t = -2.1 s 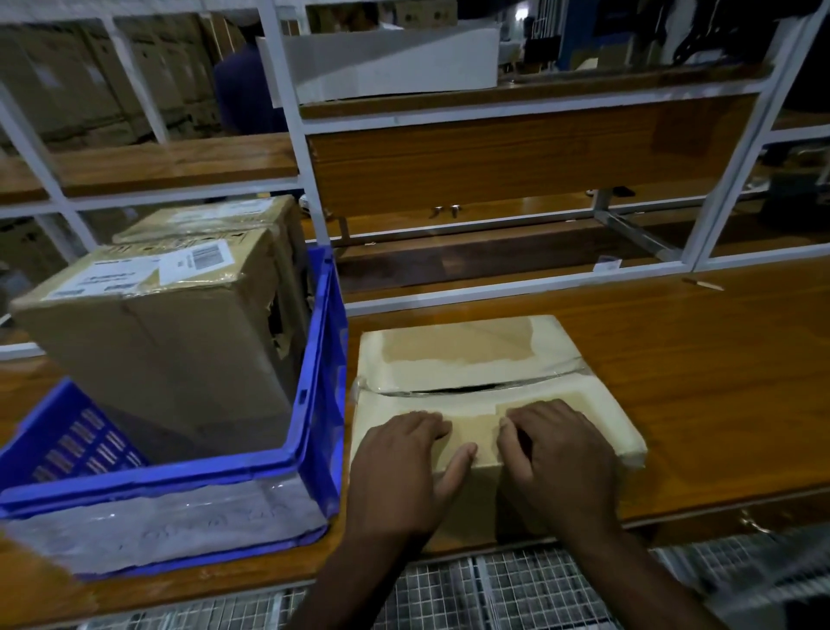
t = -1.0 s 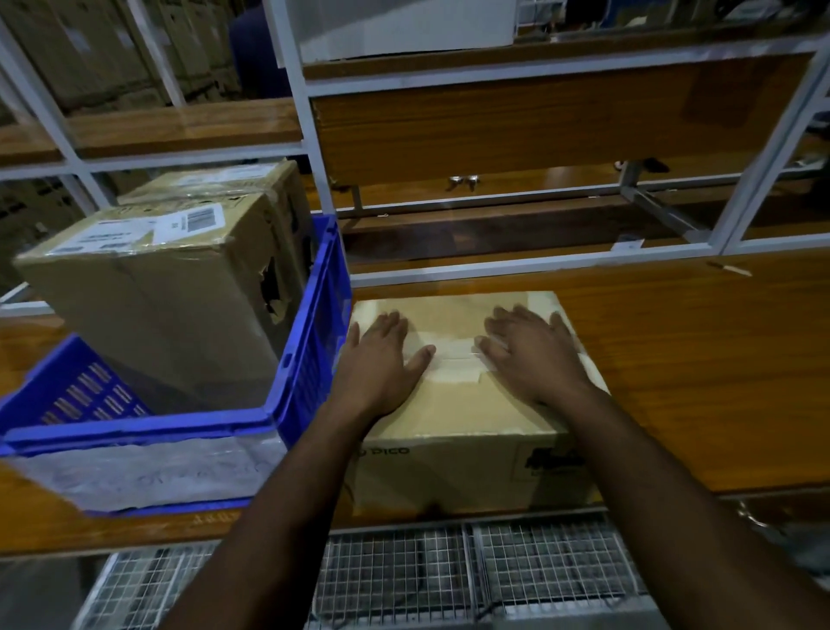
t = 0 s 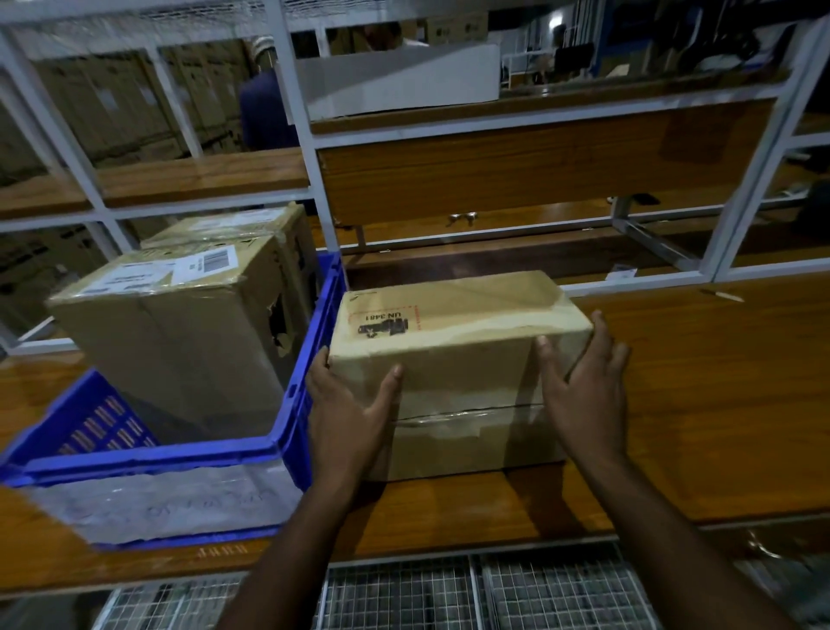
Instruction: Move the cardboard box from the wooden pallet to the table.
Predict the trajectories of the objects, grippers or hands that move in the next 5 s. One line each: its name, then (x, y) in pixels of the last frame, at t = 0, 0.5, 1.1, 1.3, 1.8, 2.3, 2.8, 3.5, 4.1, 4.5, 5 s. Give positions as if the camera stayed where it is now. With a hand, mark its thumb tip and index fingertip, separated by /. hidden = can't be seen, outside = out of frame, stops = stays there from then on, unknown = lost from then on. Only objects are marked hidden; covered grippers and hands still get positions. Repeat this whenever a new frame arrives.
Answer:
worn brown PICO cardboard box: (460, 370) (463, 363) (462, 363) (461, 366) (458, 368) (468, 364) (464, 395) (465, 389) (471, 394) (466, 397) (465, 352)
left hand: (398, 364)/(331, 341) (434, 354)/(402, 327) (455, 345)/(445, 314) (406, 328)/(398, 301) (393, 335)/(352, 308) (412, 405)/(323, 337) (417, 459)/(327, 380) (447, 398)/(418, 383) (429, 358)/(400, 335) (398, 363)/(354, 356) (387, 400)/(342, 357)
right hand: (542, 339)/(599, 309) (474, 339)/(487, 323) (455, 326)/(451, 312) (488, 314)/(492, 299) (503, 307)/(540, 293) (533, 348)/(608, 300) (559, 387)/(594, 380) (489, 374)/(498, 387) (455, 356)/(464, 333) (497, 341)/(538, 328) (526, 363)/(602, 309)

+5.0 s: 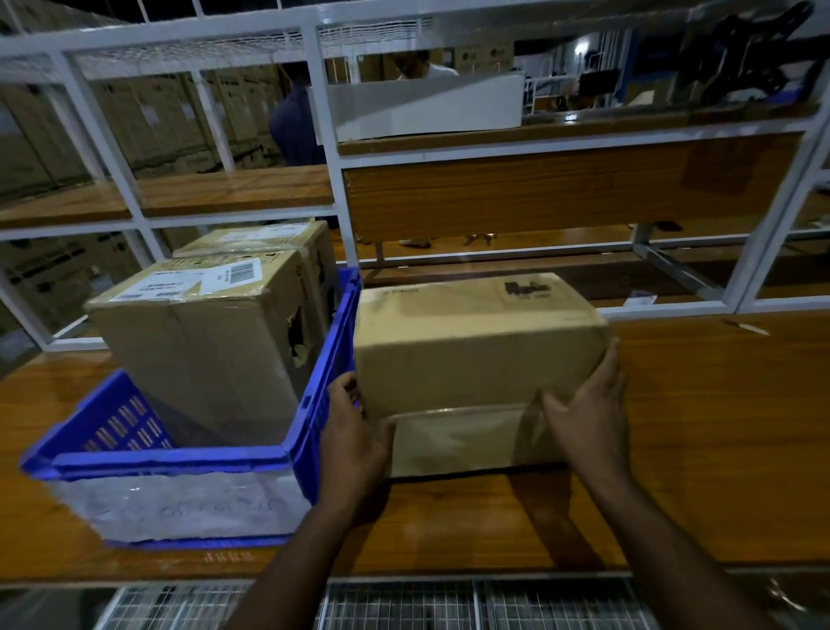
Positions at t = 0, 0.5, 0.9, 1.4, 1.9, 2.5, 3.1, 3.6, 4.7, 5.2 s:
worn brown PICO cardboard box: (477, 373) (471, 379) (471, 374) (469, 378) (476, 378) (500, 390) (488, 369) (477, 363) (481, 366) (468, 330)
left hand: (398, 417)/(356, 371) (446, 382)/(407, 309) (468, 377)/(456, 318) (444, 377)/(405, 322) (416, 385)/(373, 333) (446, 427)/(427, 403) (462, 347)/(448, 299) (435, 339)/(438, 302) (425, 443)/(416, 413) (412, 403)/(398, 373)
right hand: (538, 388)/(617, 337) (508, 363)/(529, 311) (459, 363)/(463, 320) (507, 386)/(537, 331) (558, 383)/(576, 371) (448, 332)/(452, 280) (505, 325)/(517, 283) (494, 324)/(507, 290) (519, 419)/(555, 392) (540, 376)/(556, 350)

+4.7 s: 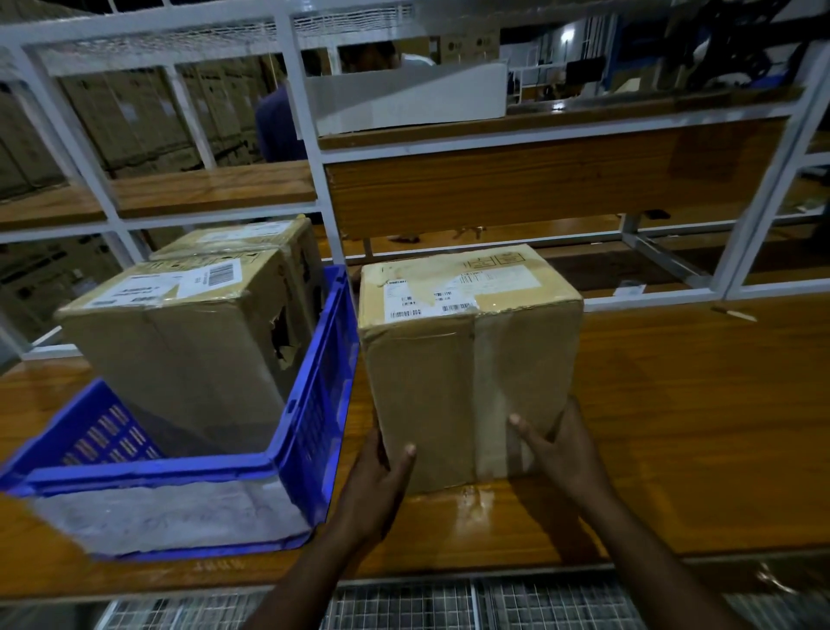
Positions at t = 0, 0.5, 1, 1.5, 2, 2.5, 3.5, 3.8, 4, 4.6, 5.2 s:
worn brown PICO cardboard box: (469, 364) (455, 327) (482, 348) (448, 337) (451, 337) (457, 332) (472, 360) (461, 381) (455, 361) (440, 335) (439, 331)
left hand: (415, 443)/(405, 413) (398, 404)/(384, 374) (379, 349)/(374, 315) (399, 313)/(392, 276) (416, 328)/(413, 282) (365, 365)/(341, 352) (413, 379)/(377, 332) (426, 414)/(384, 339) (403, 381)/(404, 334) (438, 382)/(431, 323) (435, 377)/(428, 319)
right hand: (509, 416)/(545, 387) (528, 372)/(545, 345) (544, 297)/(565, 256) (467, 321)/(483, 285) (479, 324)/(479, 279) (506, 318)/(515, 292) (594, 342)/(597, 344) (560, 376)/(577, 360) (525, 386)/(545, 349) (489, 362)/(491, 321) (468, 361)/(470, 324)

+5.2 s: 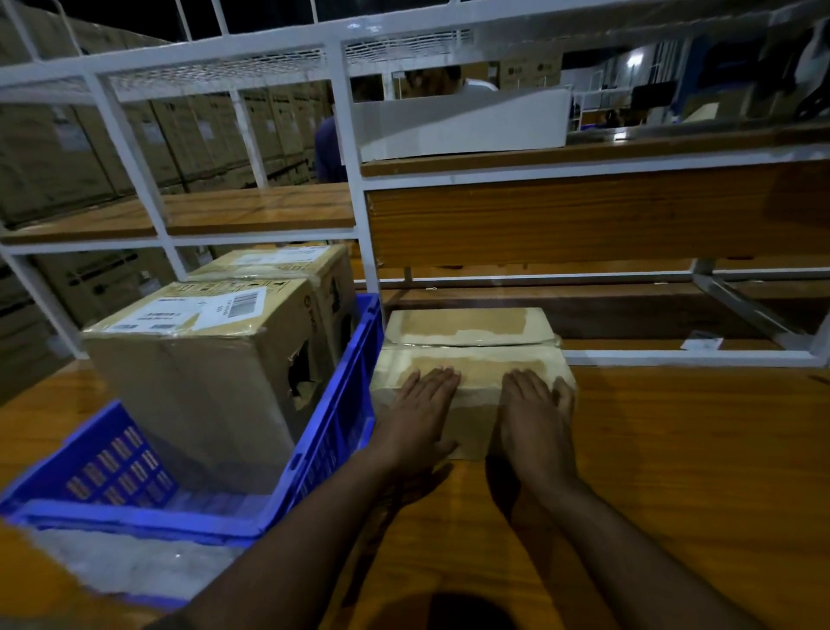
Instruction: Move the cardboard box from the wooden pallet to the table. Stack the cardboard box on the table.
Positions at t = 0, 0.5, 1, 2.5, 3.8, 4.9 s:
left hand: (463, 436)/(460, 367) (421, 477)/(400, 406) outside outside outside unknown
right hand: (502, 420)/(508, 377) (413, 432)/(413, 406) outside/(215, 608) outside outside outside

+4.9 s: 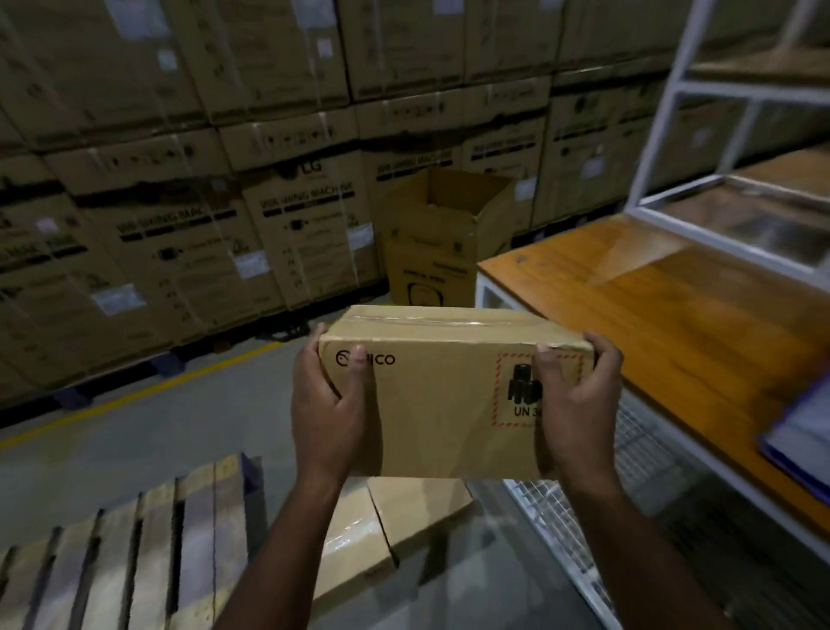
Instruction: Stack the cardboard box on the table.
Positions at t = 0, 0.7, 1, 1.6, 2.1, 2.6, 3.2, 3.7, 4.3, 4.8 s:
taped brown PICO cardboard box: (456, 392) outside hidden hidden hidden hidden hidden hidden hidden hidden
left hand: (355, 348)/(323, 322) outside unknown

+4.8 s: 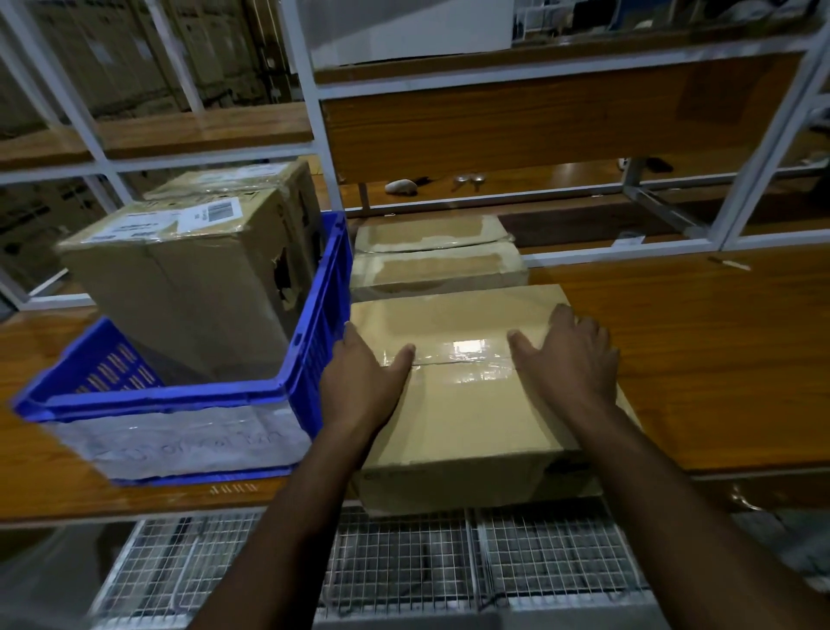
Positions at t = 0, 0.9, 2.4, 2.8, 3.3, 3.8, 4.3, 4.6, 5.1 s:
taped brown PICO cardboard box: (480, 394) (476, 353) (487, 349) (479, 352) (481, 332) (472, 385) stops
left hand: (410, 343)/(352, 316) (417, 334)/(370, 272) (415, 303)/(384, 282) (418, 300)/(358, 277) (408, 342)/(323, 290) (376, 395)/(339, 380) (457, 386)/(430, 346) (448, 373)/(429, 350) (437, 345)/(428, 328)
right hand: (513, 329)/(562, 308) (554, 336)/(573, 263) (488, 293)/(503, 294) (508, 286)/(538, 268) (569, 316)/(639, 256) (580, 417)/(609, 359) (481, 383)/(481, 357) (475, 363)/(481, 358) (447, 349)/(449, 326)

